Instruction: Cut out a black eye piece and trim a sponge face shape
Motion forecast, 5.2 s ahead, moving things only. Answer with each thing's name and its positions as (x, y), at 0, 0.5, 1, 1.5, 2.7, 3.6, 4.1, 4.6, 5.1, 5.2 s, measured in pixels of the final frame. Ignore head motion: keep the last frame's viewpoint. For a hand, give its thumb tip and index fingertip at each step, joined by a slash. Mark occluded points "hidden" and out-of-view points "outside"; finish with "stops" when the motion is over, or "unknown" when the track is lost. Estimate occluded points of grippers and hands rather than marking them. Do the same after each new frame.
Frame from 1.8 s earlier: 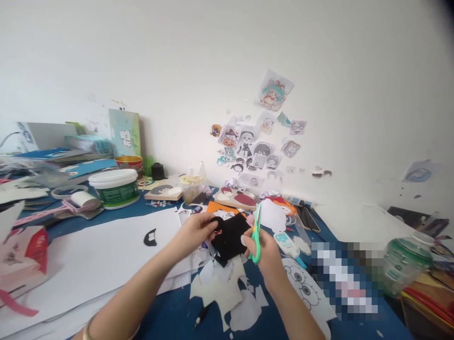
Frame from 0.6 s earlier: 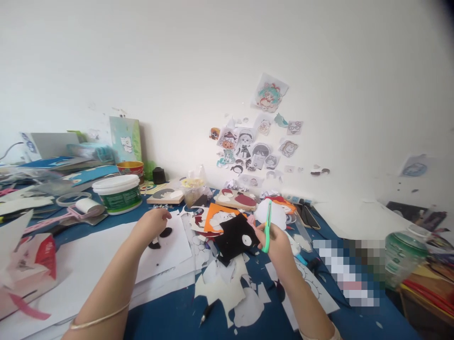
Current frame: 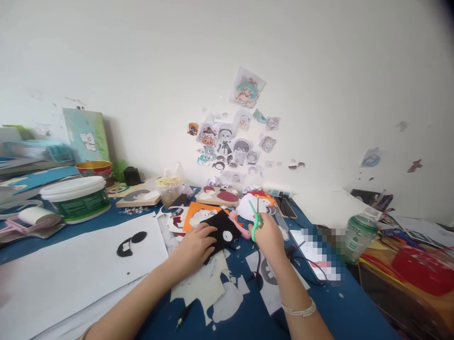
green scissors: (255, 221) (298, 213) (298, 212) (294, 211) (291, 212) (292, 212) (294, 211) (294, 211) (303, 212) (304, 212)
black felt sheet: (221, 231) (220, 228) (219, 225) (219, 233) (219, 234) (218, 227) (210, 218) (211, 218) (219, 222) (219, 226)
left hand: (214, 245)/(219, 245) (216, 245)/(223, 243) (217, 249)/(228, 242) (212, 229)/(214, 228) (211, 240)/(216, 230) (212, 235)/(216, 229) (203, 220)/(204, 225) (205, 221)/(205, 227) (212, 232)/(214, 226) (214, 236)/(215, 228)
right hand: (253, 224)/(254, 217) (288, 211)/(289, 209) (290, 213)/(290, 213) (287, 213)/(287, 213) (283, 214)/(285, 215) (286, 214)/(287, 213) (287, 213)/(288, 213) (287, 212)/(288, 212) (295, 213)/(296, 212) (296, 214)/(297, 212)

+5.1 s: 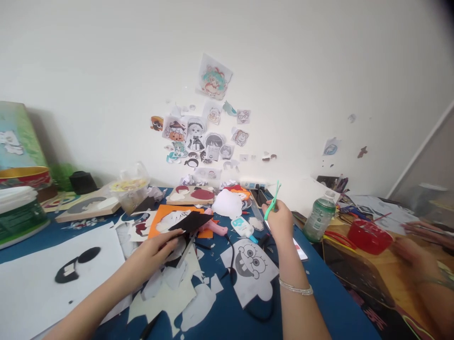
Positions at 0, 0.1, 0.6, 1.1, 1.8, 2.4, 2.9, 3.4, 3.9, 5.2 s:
green scissors: (272, 203) (274, 203) (275, 203) (275, 202) (278, 202) (272, 202) (272, 202) (255, 209) (196, 276) (195, 288)
black felt sheet: (190, 225) (190, 229) (191, 232) (189, 236) stops
SpongeBob face paper template: (250, 267) (250, 267) (250, 267) (250, 261) (205, 192) (162, 209) stops
small white paper circle: hidden hidden hidden hidden (248, 246) (248, 246) hidden hidden hidden (194, 236)
pink hot glue gun: (216, 228) (216, 228) (216, 228) (216, 228) (216, 228) (216, 228) (216, 228) (216, 228) (216, 228) (214, 212)
left hand: (178, 237)/(183, 230) (181, 241)/(185, 232) (187, 258)/(190, 234) (267, 337)/(266, 304) (193, 209)/(187, 190) (169, 225)/(175, 223) (244, 245)/(245, 246) (236, 236)/(234, 242) unknown
right hand: (265, 205)/(267, 204) (266, 206)/(268, 204) (268, 205)/(270, 204) (269, 204)/(269, 203) (269, 203)/(270, 203) (264, 205)/(264, 204) (265, 204)/(266, 204) (249, 214)/(252, 201) (204, 289)/(201, 270) (225, 226)/(217, 212)

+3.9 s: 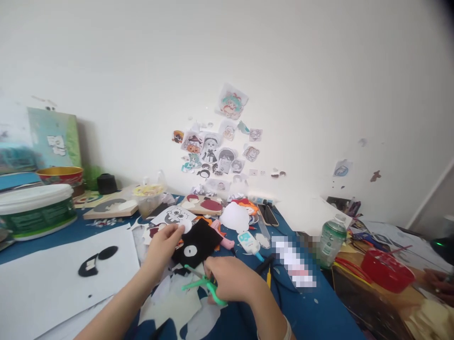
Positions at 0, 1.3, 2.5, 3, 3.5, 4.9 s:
green scissors: (204, 286) (194, 308) stops
small white paper circle: hidden (204, 246) (197, 235) (192, 230) (193, 229) (186, 236)
pink hot glue gun: (223, 238) (223, 224) (229, 231) (224, 235) (220, 240) (228, 241)
right hand: (210, 302)/(208, 281) (232, 239)/(226, 224) (230, 242)/(226, 236) unknown

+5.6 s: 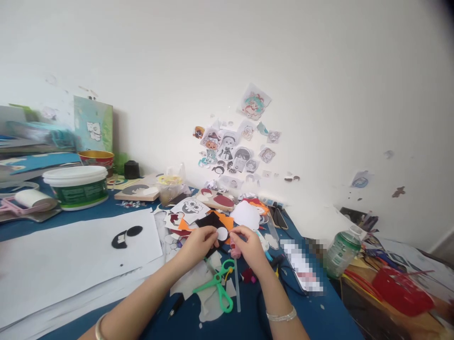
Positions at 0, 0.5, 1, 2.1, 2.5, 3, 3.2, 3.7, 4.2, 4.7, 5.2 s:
black felt sheet: (210, 225) (213, 226) (210, 233) (215, 259) (215, 257) (214, 258) (213, 259) (212, 264) (212, 268) (211, 268) (205, 214)
small white paper circle: (222, 233) (226, 238) (227, 231) (220, 234) (219, 234) (219, 235) (218, 237) (221, 241) (219, 243) (219, 243) (194, 211)
left hand: (219, 233)/(218, 244) (213, 228)/(214, 236) (201, 224)/(200, 226) (215, 238)/(215, 242) (213, 236)/(213, 240) (218, 235)/(212, 240) (217, 237)/(213, 239) (220, 238)/(216, 241) (220, 236)/(218, 242) (220, 240)/(222, 238) (197, 210)/(194, 212)
right hand: (232, 234)/(229, 235) (232, 235)/(230, 236) (232, 232)/(231, 233) (231, 234)/(225, 237) (228, 236)/(223, 240) (227, 238)/(222, 243) (226, 238)/(224, 232) (224, 237)/(223, 239) (223, 238)/(223, 239) (225, 237)/(223, 240) (226, 261)/(225, 258)

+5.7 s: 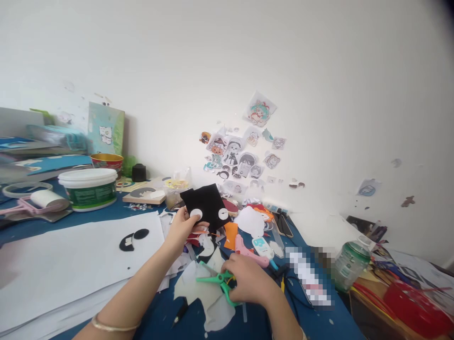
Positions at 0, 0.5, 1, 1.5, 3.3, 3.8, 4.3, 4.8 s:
green scissors: (222, 282) (223, 249) (223, 245) (227, 244) (226, 246) (227, 245) (227, 246) (224, 247)
black felt sheet: (205, 207) (213, 203) (213, 208) (210, 217) (211, 218) (214, 216) (217, 214) (217, 213)
small white paper circle: (196, 214) (208, 217) (215, 224) (219, 228) (218, 230) (219, 231) (220, 231) (215, 231)
left hand: (202, 215)/(197, 210) (210, 215)/(207, 211) (219, 225)/(218, 229) (221, 229)/(219, 239) (222, 226)/(224, 251) unknown
right hand: (235, 291)/(222, 277) (221, 264)/(221, 246) (214, 258)/(218, 240) (217, 255)/(220, 240) (214, 257)/(219, 244) (216, 256)/(220, 243) (215, 257)/(219, 243) (216, 260)/(221, 249)

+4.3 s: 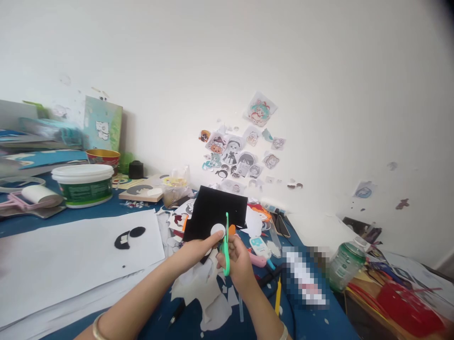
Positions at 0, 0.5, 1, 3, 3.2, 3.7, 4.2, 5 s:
black felt sheet: (215, 213) (216, 212) (218, 212) (226, 225) (229, 222) (224, 210) (233, 219) (234, 219)
small white paper circle: (218, 230) (214, 231) (217, 232) (212, 240) (216, 238) (213, 223) (218, 231) (218, 232)
left hand: (223, 229)/(212, 248) (220, 229)/(209, 251) (226, 228)/(211, 255) (221, 238)/(197, 254) (223, 234)/(212, 252) (219, 220)/(215, 228) (224, 228)/(217, 237) (225, 228)/(218, 237)

